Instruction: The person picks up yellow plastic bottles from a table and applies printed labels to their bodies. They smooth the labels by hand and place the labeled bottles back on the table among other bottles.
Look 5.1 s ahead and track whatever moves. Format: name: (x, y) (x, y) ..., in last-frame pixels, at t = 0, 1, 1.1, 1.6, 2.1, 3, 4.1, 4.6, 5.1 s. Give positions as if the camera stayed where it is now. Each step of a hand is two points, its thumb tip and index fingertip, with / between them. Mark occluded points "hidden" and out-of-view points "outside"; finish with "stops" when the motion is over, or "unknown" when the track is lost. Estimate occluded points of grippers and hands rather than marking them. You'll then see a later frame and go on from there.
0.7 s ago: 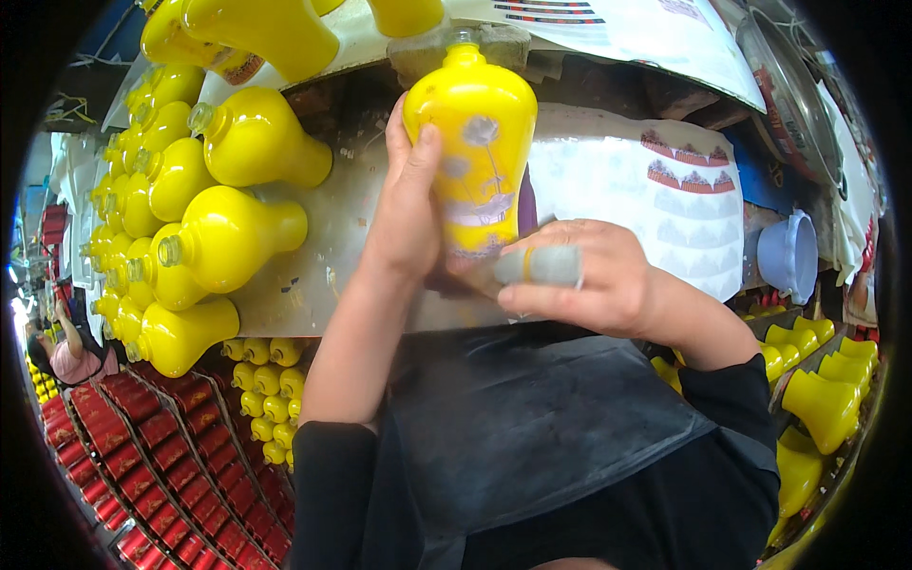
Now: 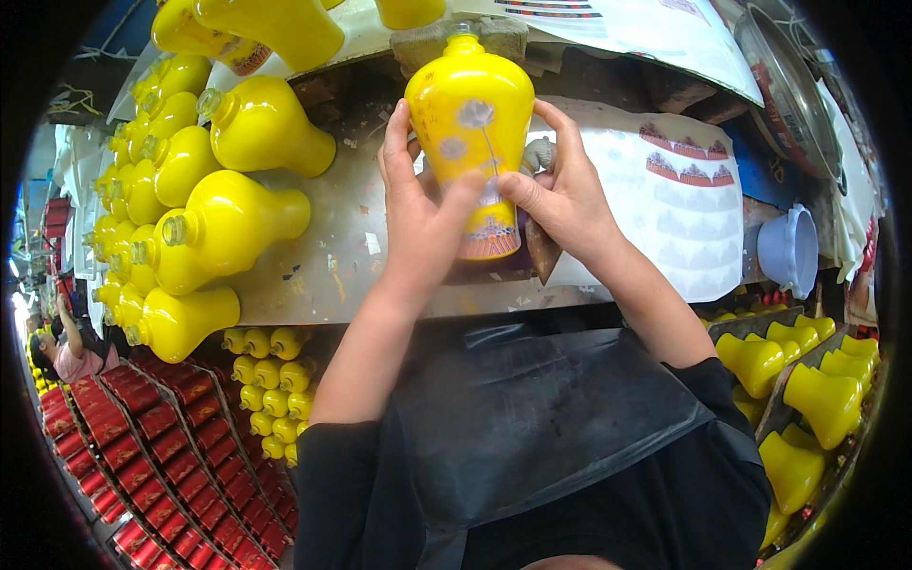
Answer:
brown scraper wrapped in grey cloth: (540, 221) (540, 221) (540, 221) (519, 66) (525, 203) (545, 188) (510, 218) (538, 177) (530, 185)
left hand: (479, 173)/(400, 106) (493, 191)/(398, 112) (492, 190)/(395, 109) (497, 186)/(396, 117) (446, 178)/(405, 120) (475, 233)/(435, 162) (439, 182)/(433, 144) (434, 200)/(429, 150) (499, 237)/(431, 148)
right hand: (497, 180)/(530, 111) (497, 163)/(528, 100) (512, 141)/(527, 93) (507, 104)/(479, 68) (519, 216)/(520, 199) (530, 223)/(514, 205) (504, 261)/(460, 237) (523, 206)/(480, 184) (529, 214)/(500, 192)

